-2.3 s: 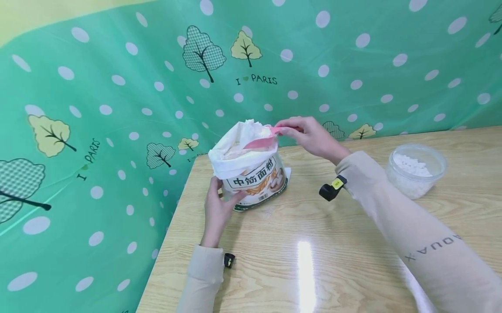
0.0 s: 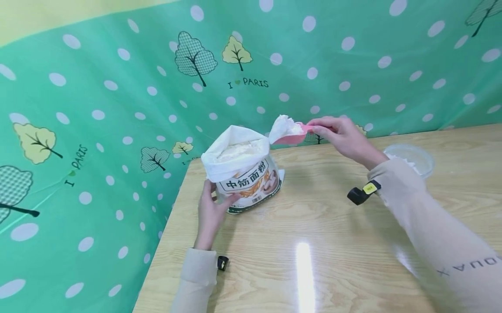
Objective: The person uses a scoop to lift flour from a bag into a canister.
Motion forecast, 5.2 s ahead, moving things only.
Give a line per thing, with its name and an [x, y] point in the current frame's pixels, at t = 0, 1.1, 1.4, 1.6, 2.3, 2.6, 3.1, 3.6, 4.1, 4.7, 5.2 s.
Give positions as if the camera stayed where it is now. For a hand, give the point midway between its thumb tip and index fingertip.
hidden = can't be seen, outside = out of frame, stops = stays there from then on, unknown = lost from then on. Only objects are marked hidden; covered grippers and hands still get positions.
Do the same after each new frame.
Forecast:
pink plastic scoop: [294, 136] [324, 137] [330, 136] [337, 137] [355, 136] [363, 137] [380, 140] [392, 143] [407, 146] [426, 151] [438, 155]
right hand: [308, 126] [339, 128] [347, 128] [354, 129] [374, 131] [384, 132] [400, 135] [416, 138] [430, 140] [451, 142] [465, 144]

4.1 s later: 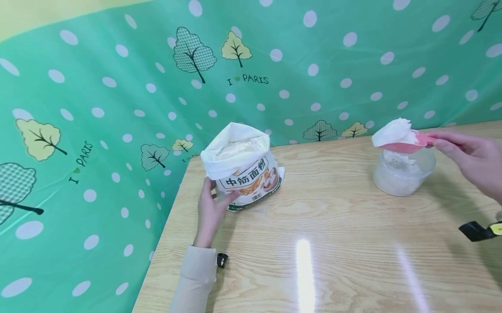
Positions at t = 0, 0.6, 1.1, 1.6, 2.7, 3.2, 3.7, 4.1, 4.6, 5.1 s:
pink plastic scoop: [409, 143] [428, 149] [440, 153] [445, 156] [447, 155] [448, 155] [449, 154] [447, 153] stops
right hand: [432, 138] [453, 139] [468, 142] [475, 145] [480, 142] unknown

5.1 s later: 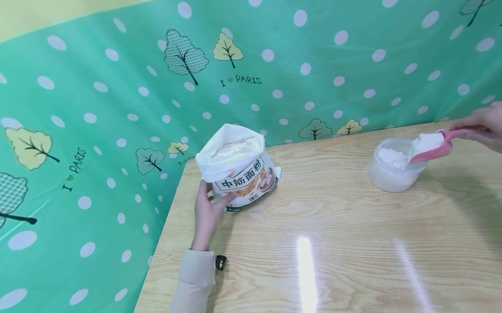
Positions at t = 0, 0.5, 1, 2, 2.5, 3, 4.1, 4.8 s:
pink plastic scoop: [437, 146] [436, 143] [433, 137] hidden hidden [396, 117] [306, 120] [270, 124]

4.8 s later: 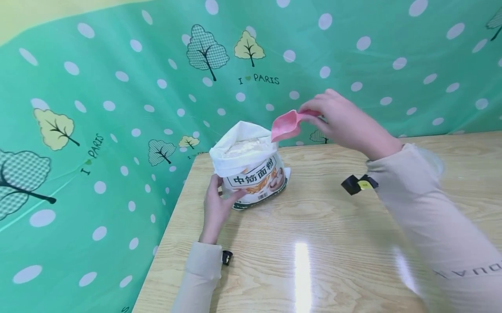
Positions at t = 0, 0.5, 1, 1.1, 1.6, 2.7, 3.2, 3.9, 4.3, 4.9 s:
pink plastic scoop: [289, 124] [271, 136] [267, 141] [264, 142] [255, 146] [238, 154] [242, 149] [252, 141] [259, 139] [265, 136]
right hand: [298, 118] [278, 126] [270, 132] [268, 132] [255, 145] [241, 154] [246, 146] [262, 136] [267, 132] [274, 128]

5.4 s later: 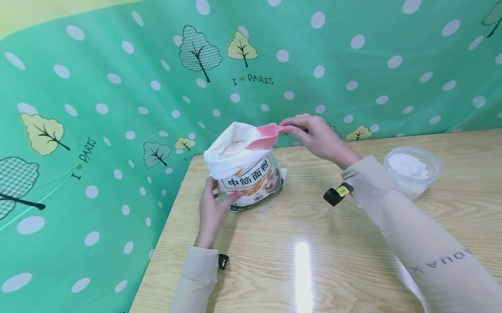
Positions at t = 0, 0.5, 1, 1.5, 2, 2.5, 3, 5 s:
pink plastic scoop: [267, 136] [283, 132] [295, 130] [312, 131] [331, 133] [348, 136] [367, 138] hidden
right hand: [280, 128] [297, 126] [311, 126] [330, 125] [350, 128] [368, 132] [389, 136] unknown

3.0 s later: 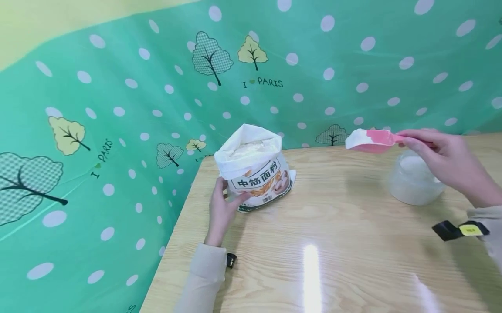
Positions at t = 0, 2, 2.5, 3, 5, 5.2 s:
pink plastic scoop: [377, 140] hidden hidden [464, 159] [457, 156] [459, 157]

